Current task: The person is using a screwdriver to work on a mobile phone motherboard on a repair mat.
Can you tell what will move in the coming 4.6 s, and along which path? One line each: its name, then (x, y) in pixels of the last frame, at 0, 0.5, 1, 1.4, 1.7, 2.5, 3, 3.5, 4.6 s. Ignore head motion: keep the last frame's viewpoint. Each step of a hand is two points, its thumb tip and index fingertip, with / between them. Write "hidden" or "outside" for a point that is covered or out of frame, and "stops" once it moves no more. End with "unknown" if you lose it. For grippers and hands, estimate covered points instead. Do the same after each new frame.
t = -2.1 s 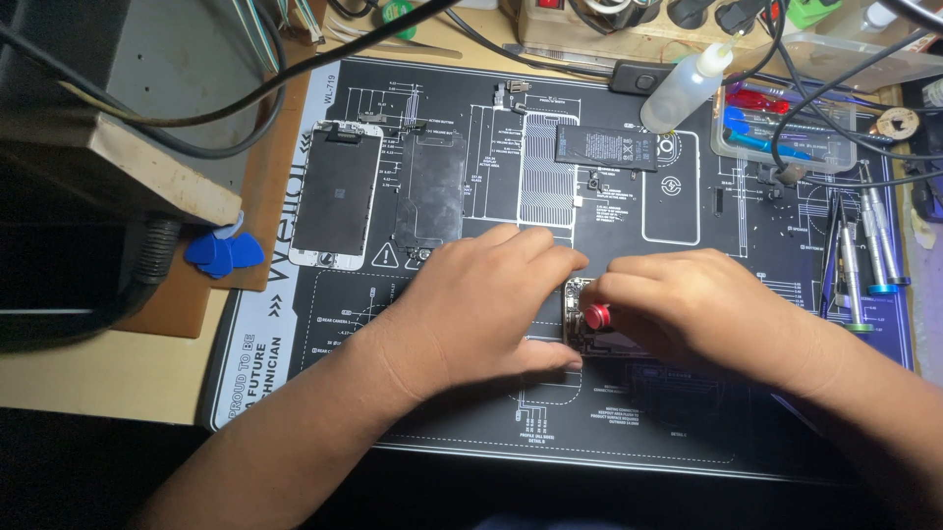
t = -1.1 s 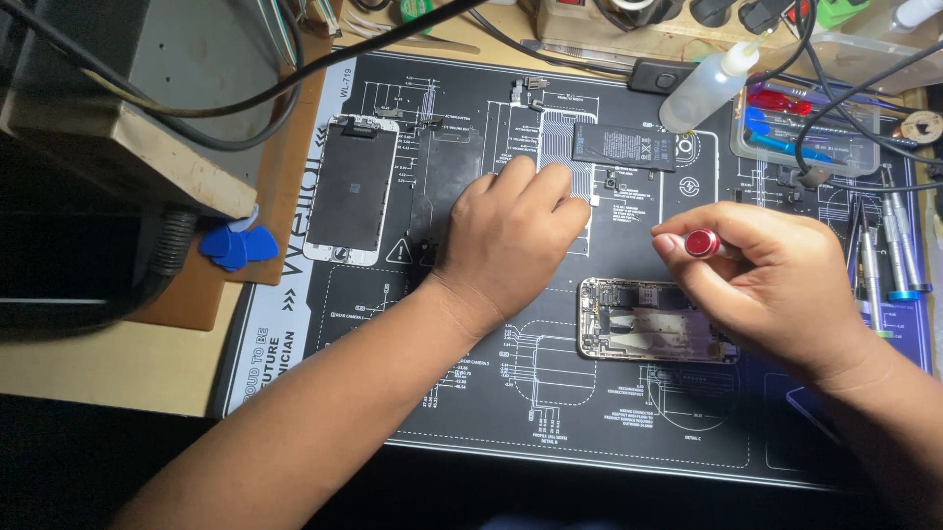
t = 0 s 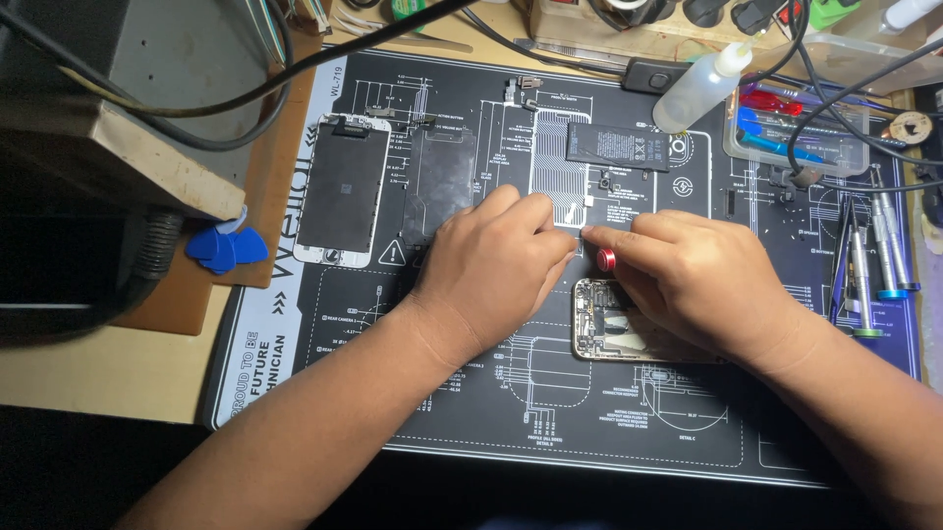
silver precision screwdriver with red cap: (607, 261) (604, 257) (605, 247) (611, 287) (603, 276) (653, 243) (650, 249) (778, 256) (675, 342)
left hand: (564, 248)/(538, 264) (561, 247)/(538, 263) (564, 247)/(541, 263) (565, 250)/(546, 260) (565, 248)/(544, 260) (546, 223)/(537, 247) (557, 228)/(560, 227) (581, 301)/(585, 282) (577, 358)/(578, 281)
right hand: (612, 254)/(590, 234) (610, 253)/(590, 230) (614, 247)/(590, 221) (616, 281)/(597, 260) (608, 267)/(583, 245) (660, 240)/(634, 225) (661, 246)/(631, 230) (748, 256)/(695, 242) (647, 350)/(724, 339)

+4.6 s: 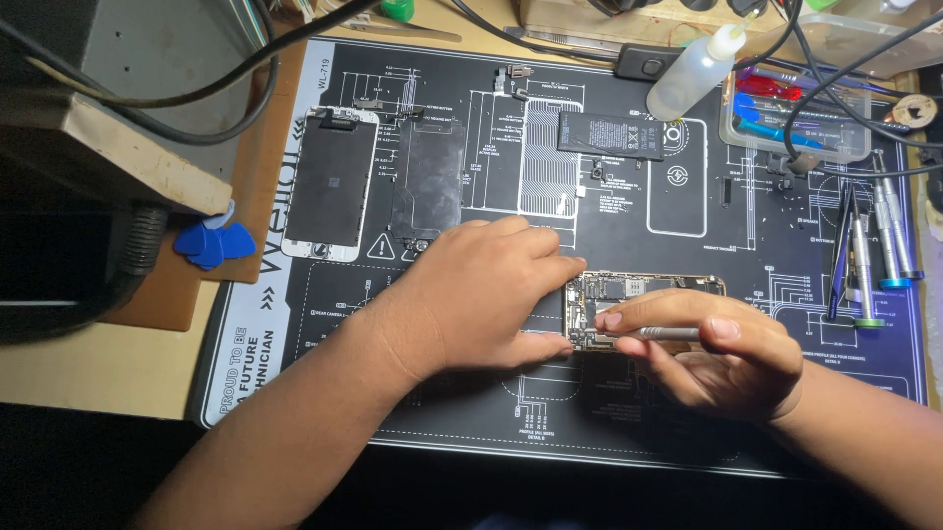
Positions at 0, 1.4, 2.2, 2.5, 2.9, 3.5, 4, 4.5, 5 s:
silver precision screwdriver with red cap: (663, 334) (628, 341) (634, 327) (650, 317) (661, 315) (712, 309) (722, 301) (664, 334) (635, 339)
left hand: (568, 352)/(569, 273) (566, 346)/(573, 269) (568, 352)/(580, 281) (556, 316)/(576, 317) (574, 326)/(555, 318) (539, 183)/(521, 198) (530, 182)/(520, 195) (577, 362)/(593, 267) (562, 338)/(585, 268)
right hand: (637, 342)/(710, 330) (619, 353)/(648, 361) (607, 341)/(670, 318) (632, 334)/(706, 299) (636, 336)/(722, 302) (669, 323)/(793, 308) (679, 314)/(800, 304) (637, 344)/(718, 324) (619, 353)/(675, 332)

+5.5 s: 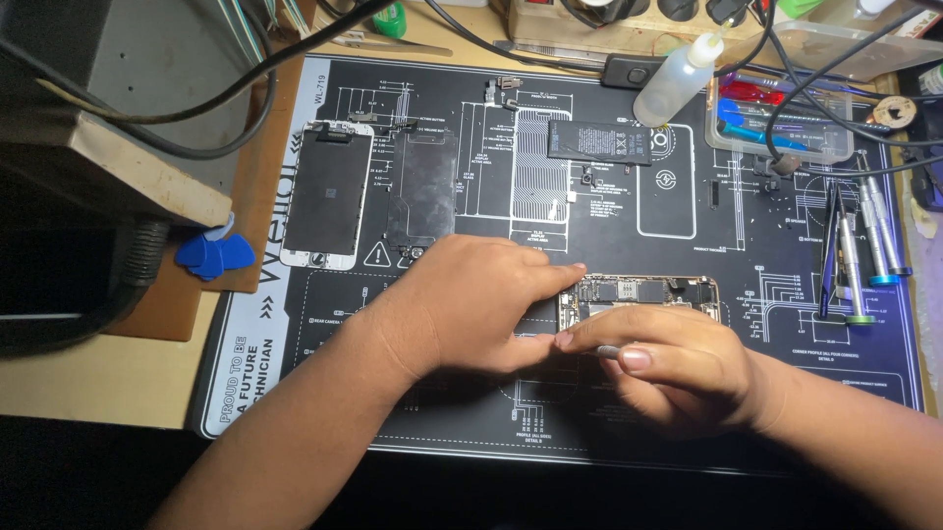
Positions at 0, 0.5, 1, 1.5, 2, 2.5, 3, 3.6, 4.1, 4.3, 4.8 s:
silver precision screwdriver with red cap: (607, 352) (610, 358) (610, 344) (623, 339) (659, 308) (709, 272) (708, 273) (703, 276) (703, 277) (701, 278) (692, 298)
left hand: (561, 341)/(578, 272) (559, 342)/(579, 271) (559, 342)/(578, 270) (558, 340)/(577, 272) (563, 312)/(573, 303) (517, 204)/(511, 213) (511, 203)/(502, 207) (510, 216)/(506, 209) (506, 216)/(511, 208) (503, 215)/(508, 209) (556, 321)/(559, 281)
right hand: (617, 367)/(624, 355) (623, 381)/(632, 376) (615, 361)/(642, 341) (614, 358)/(659, 330) (634, 326)/(718, 300) (667, 294)/(790, 257) (666, 293)/(784, 259) (662, 296)/(779, 261) (662, 299)/(777, 261) (660, 297)/(772, 259) (656, 323)/(762, 290)

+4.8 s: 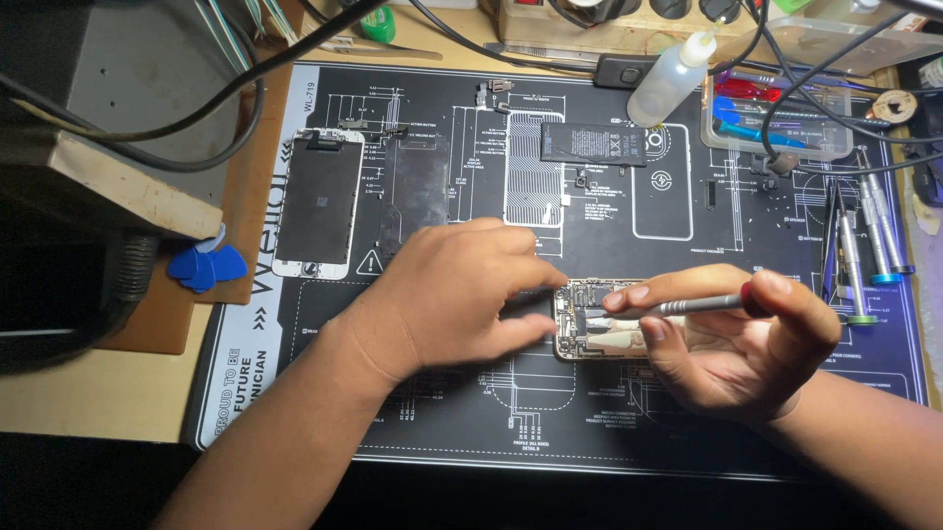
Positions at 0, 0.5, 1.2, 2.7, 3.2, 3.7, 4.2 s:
silver precision screwdriver with red cap: (687, 305) (619, 348) (599, 365) (632, 346) (617, 341) stops
left hand: (551, 328)/(553, 286) (553, 346)/(561, 282) (556, 338)/(564, 281) (550, 345)/(554, 334) stops
right hand: (651, 329)/(756, 298) (610, 360)/(660, 343) (615, 379)/(569, 347) (609, 362)/(676, 341) (600, 364)/(651, 332) (601, 361)/(649, 332) (598, 361)/(645, 336)

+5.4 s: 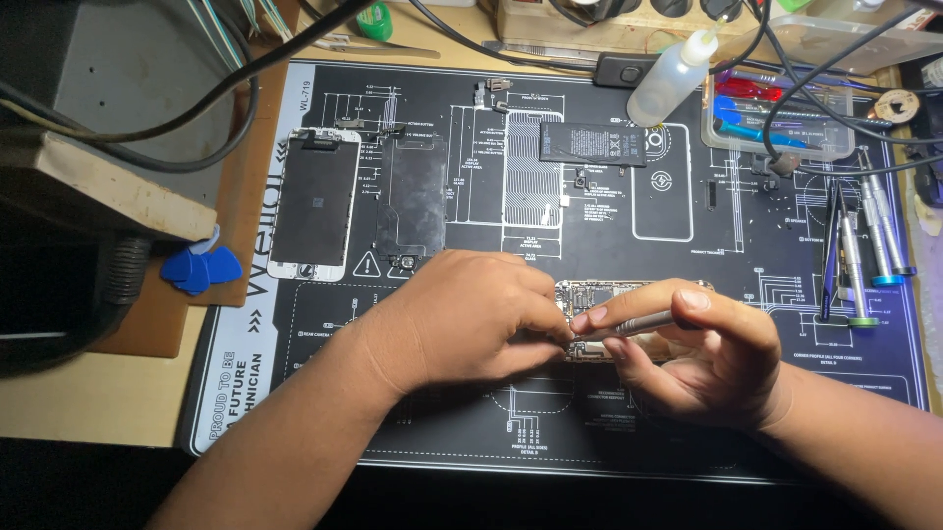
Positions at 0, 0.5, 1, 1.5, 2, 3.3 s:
silver precision screwdriver with red cap: (638, 322) (682, 303) (678, 307) (674, 308) (675, 306) (608, 346)
left hand: (556, 349)/(555, 348) (510, 233)/(477, 251) (486, 214)/(479, 217) (487, 217)/(494, 208) (482, 209)/(492, 198) (545, 339)/(558, 283)
right hand: (618, 345)/(689, 301) (650, 324)/(758, 295) (646, 325)/(750, 298) (646, 324)/(745, 295) (646, 322)/(746, 293) (600, 359)/(644, 338)

